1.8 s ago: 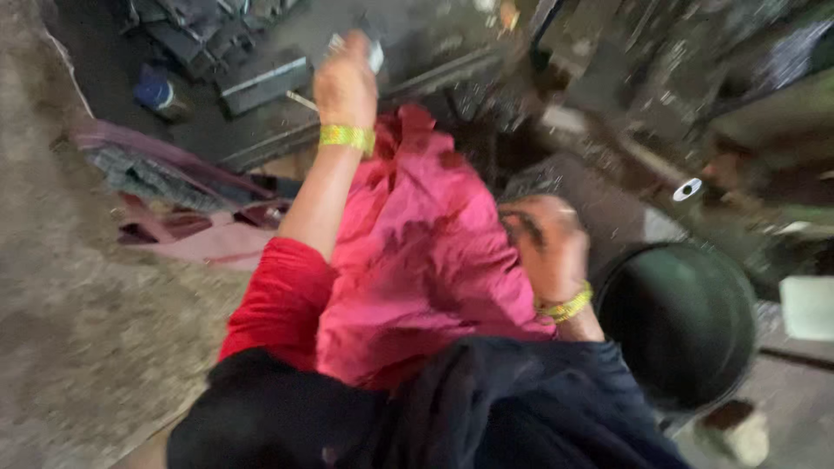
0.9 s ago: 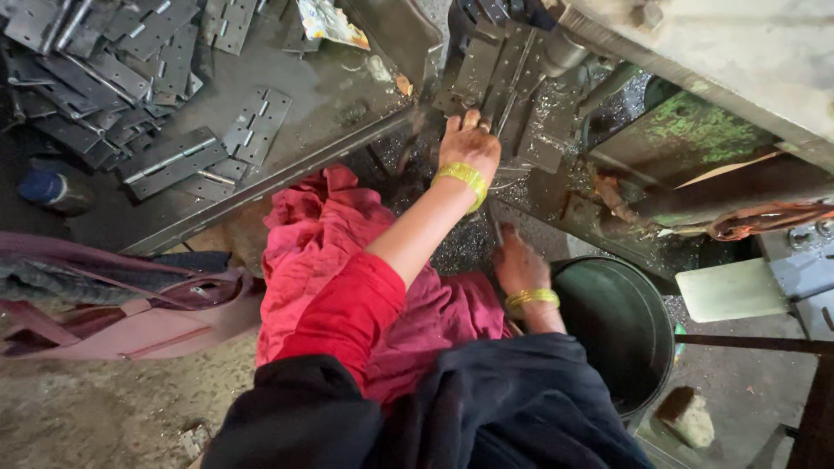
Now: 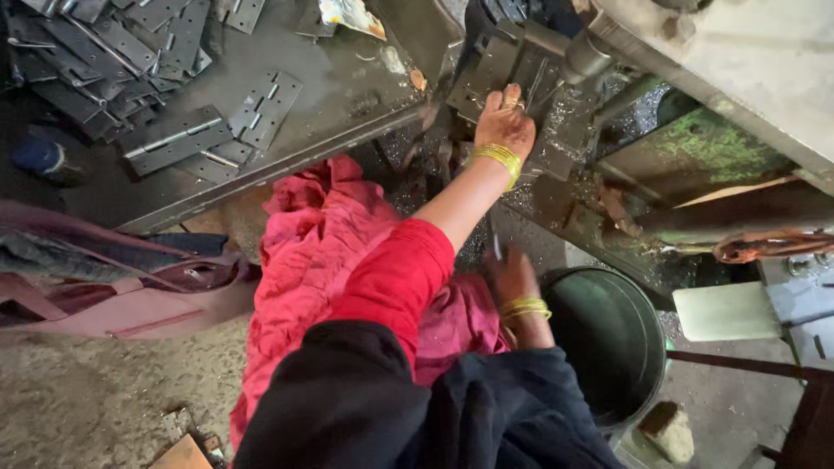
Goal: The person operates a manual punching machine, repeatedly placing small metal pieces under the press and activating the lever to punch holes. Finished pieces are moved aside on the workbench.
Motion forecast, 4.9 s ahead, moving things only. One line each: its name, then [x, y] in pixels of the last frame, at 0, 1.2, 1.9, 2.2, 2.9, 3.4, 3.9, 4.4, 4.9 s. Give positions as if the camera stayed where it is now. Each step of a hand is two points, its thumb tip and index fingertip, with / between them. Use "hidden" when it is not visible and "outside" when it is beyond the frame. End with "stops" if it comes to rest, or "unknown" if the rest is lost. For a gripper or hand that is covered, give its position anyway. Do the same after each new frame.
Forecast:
steel butt hinge: [529, 81] [511, 134] [512, 138] [516, 125] [519, 104] [530, 88] [538, 65] stops
steel butt hinge: [175, 139] [175, 139] [175, 139] [175, 139] [175, 139] [175, 139] [175, 139] [175, 139] [212, 132]
metal press lever: [494, 238] [503, 225] [500, 225] [501, 230] [495, 231] [483, 247] [483, 256] [507, 225] [507, 225]
left hand: [518, 131]/[508, 134] [501, 154]/[504, 140] [508, 168]/[492, 160] [498, 172]/[492, 163] [504, 152]/[497, 150] [508, 127]/[507, 116] [529, 118]/[519, 103] [246, 110]/[240, 107] [214, 143]/[200, 124]
right hand: [487, 261]/[500, 263] [519, 220]/[531, 209] [505, 227]/[513, 217] [500, 231]/[512, 218] [484, 255]/[498, 253] [479, 262]/[489, 263] [479, 266]/[491, 261] [527, 231]/[549, 220] [517, 224]/[531, 216]

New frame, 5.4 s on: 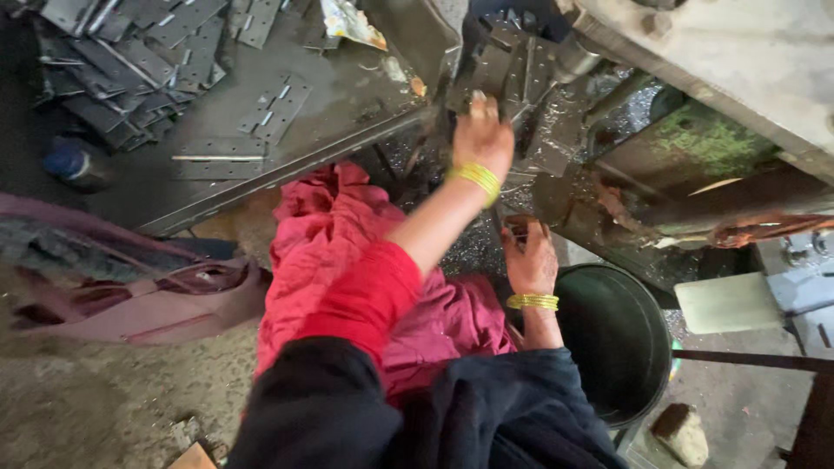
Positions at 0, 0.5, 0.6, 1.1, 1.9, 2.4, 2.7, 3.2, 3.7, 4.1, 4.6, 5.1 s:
steel butt hinge: [502, 99] [515, 86] [508, 83] [507, 88] [521, 69] [503, 143] [537, 116] [514, 116] [515, 106] [519, 99] [521, 81] [516, 73]
metal press lever: [502, 224] [485, 247] [483, 244] [484, 246] [485, 248] [503, 230] [512, 237] [498, 230] [495, 241] [490, 244] [483, 250] [488, 244]
left hand: [497, 135]/[494, 130] [501, 149]/[500, 140] [497, 158]/[495, 148] [503, 142]/[500, 134] [515, 120]/[515, 105] [496, 167]/[498, 151] [549, 133]/[549, 127] [498, 154]/[496, 149] [502, 145]/[499, 139] [504, 144]/[503, 137] [510, 128]/[511, 108] [524, 103]/[512, 84]
right hand: [506, 233]/[516, 221] [480, 259]/[491, 260] [477, 264]/[485, 266] [485, 270]/[489, 263] [476, 267]/[486, 269] [520, 219]/[537, 205] [521, 220]/[534, 211] [495, 247]/[508, 241] [487, 257]/[500, 261] [483, 265]/[494, 269] [478, 264]/[492, 266] [474, 267]/[489, 265]

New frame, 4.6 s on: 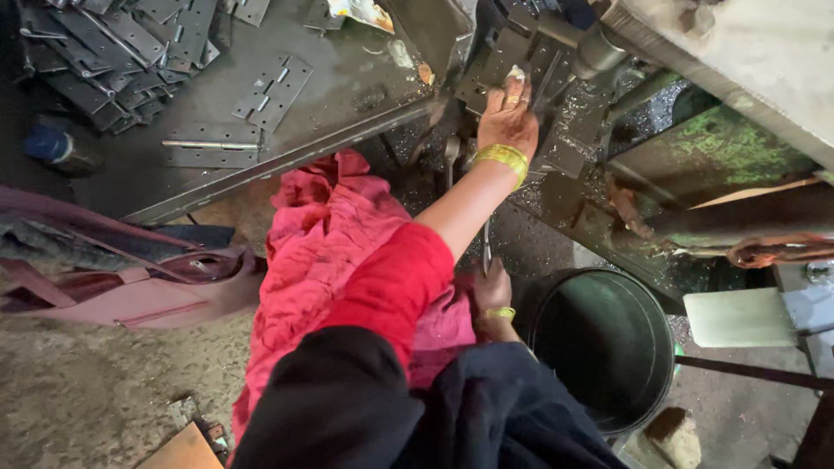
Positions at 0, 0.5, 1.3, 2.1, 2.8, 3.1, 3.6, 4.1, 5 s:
steel butt hinge: [272, 91] [272, 91] [301, 89] [480, 107] [527, 89] [525, 84] [525, 83] [536, 81] [533, 73]
metal press lever: [486, 245] [492, 241] [508, 229] [508, 229] [497, 228] [491, 240] [498, 233] [495, 238] [485, 242]
left hand: [522, 120]/[524, 98] [539, 93]/[527, 71] [304, 89]/[269, 63] [482, 148]/[479, 141] [511, 143]/[509, 125] [506, 148]/[506, 136] [506, 143]/[506, 127] [512, 137]/[506, 128] [514, 124]/[519, 104]
right hand: [480, 259]/[495, 261] [477, 261]/[492, 260] [541, 224]/[556, 212] [520, 228]/[547, 214] [497, 250]/[506, 243] [484, 256]/[493, 258] [489, 256]/[500, 261] [487, 255]/[497, 261] [481, 256]/[487, 259]

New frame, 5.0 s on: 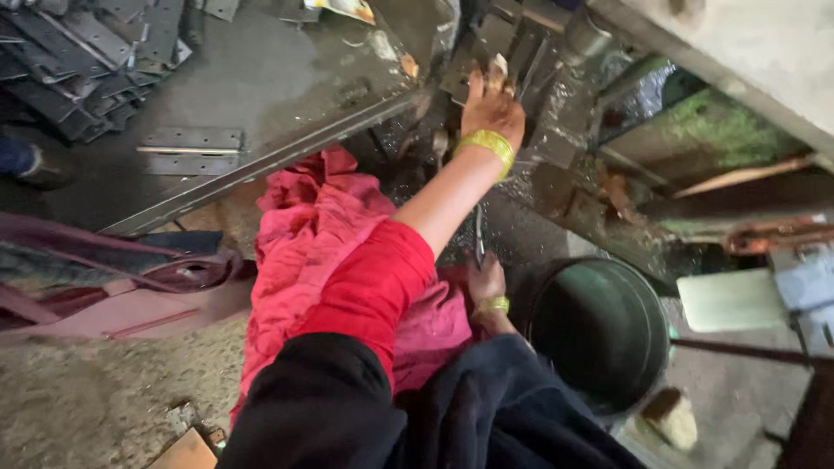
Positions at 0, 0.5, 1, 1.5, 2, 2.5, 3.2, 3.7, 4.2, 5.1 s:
steel butt hinge: [521, 61] [525, 49] [501, 119] [500, 127] [504, 96] [510, 82] [533, 53] [545, 57] [545, 57] hidden
steel butt hinge: [190, 150] [190, 150] [190, 150] [190, 150] [190, 150] [190, 150] [190, 150] [190, 150] [230, 110] [510, 78]
metal press lever: [478, 234] [479, 233] [501, 220] [494, 216] [478, 230] [478, 232] [482, 240] [505, 226] stops
left hand: [504, 114]/[508, 94] [504, 99]/[504, 81] [493, 142]/[496, 129] [491, 160]/[484, 150] [484, 146]/[486, 129] [493, 121]/[491, 98] [508, 99]/[504, 78] [366, 125]/[367, 111] [236, 127]/[214, 97] [490, 139]/[494, 120]
right hand: [475, 248]/[481, 251] [470, 254]/[484, 260] [530, 211]/[558, 197] [496, 222]/[512, 208] [466, 249]/[479, 254] [474, 251]/[483, 252] [476, 250]/[490, 253] [522, 230]/[551, 213] [545, 210]/[569, 201] [513, 225]/[523, 215]

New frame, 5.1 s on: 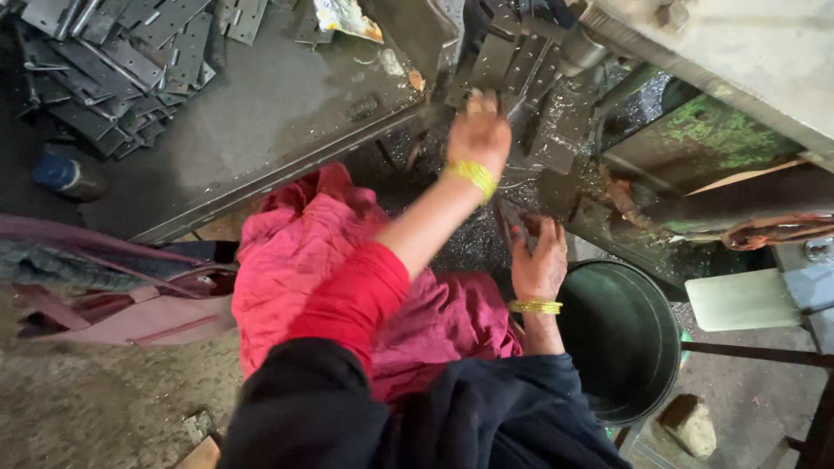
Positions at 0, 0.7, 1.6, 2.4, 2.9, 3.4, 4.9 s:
steel butt hinge: [511, 89] [511, 81] [519, 88] [530, 65] [501, 133] [505, 129] [513, 108]
metal press lever: [506, 227] [487, 239] [490, 235] [486, 241] [513, 229] [513, 229] [490, 236]
left hand: [494, 148]/[497, 129] [481, 119]/[483, 105] [501, 131]/[496, 122] [521, 99]/[519, 79] [487, 158]/[489, 148] [495, 164]/[495, 155] [501, 140]/[498, 137]
right hand: [519, 230]/[528, 220] [473, 260]/[485, 267] [484, 264]/[492, 262] [472, 258]/[485, 264] [540, 202]/[554, 189] [533, 213]/[541, 206] [483, 253]/[495, 259]

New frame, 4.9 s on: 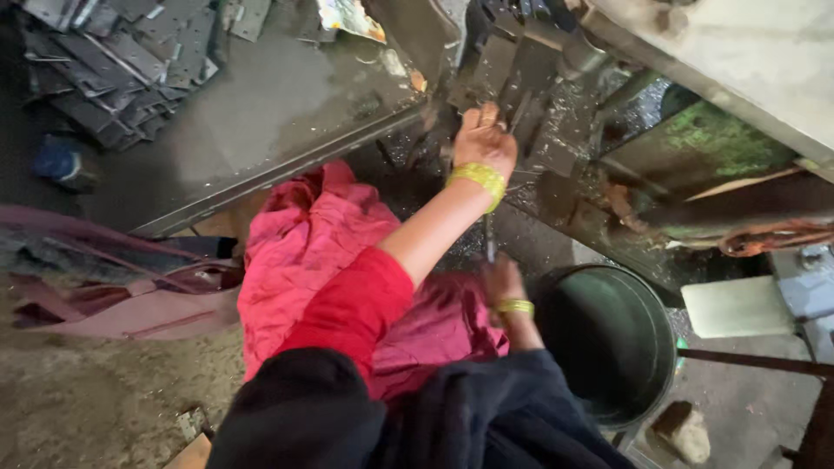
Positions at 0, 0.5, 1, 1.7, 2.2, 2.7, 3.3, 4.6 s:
steel butt hinge: [513, 111] [526, 85] [535, 72] [540, 71] [540, 71] [540, 71] [540, 71] hidden
steel butt hinge: [244, 17] [244, 17] [244, 17] [244, 17] [258, 6] [287, 102] [279, 93] [523, 97]
metal press lever: [489, 238] [498, 236] [495, 242] [503, 212] [503, 212] [503, 212] [503, 212] [485, 242]
left hand: [501, 143]/[498, 140] [518, 127]/[514, 128] [503, 126]/[504, 112] [294, 80]/[280, 69] [287, 46]/[270, 23] [310, 95]/[306, 75] [287, 93]/[285, 85] [507, 139]/[502, 147]
right hand: [481, 255]/[492, 261] [486, 257]/[500, 263] [489, 272]/[489, 263] [587, 218]/[607, 213] [587, 194]/[603, 183] [549, 221]/[558, 211] [522, 221]/[531, 212] [476, 265]/[481, 262]

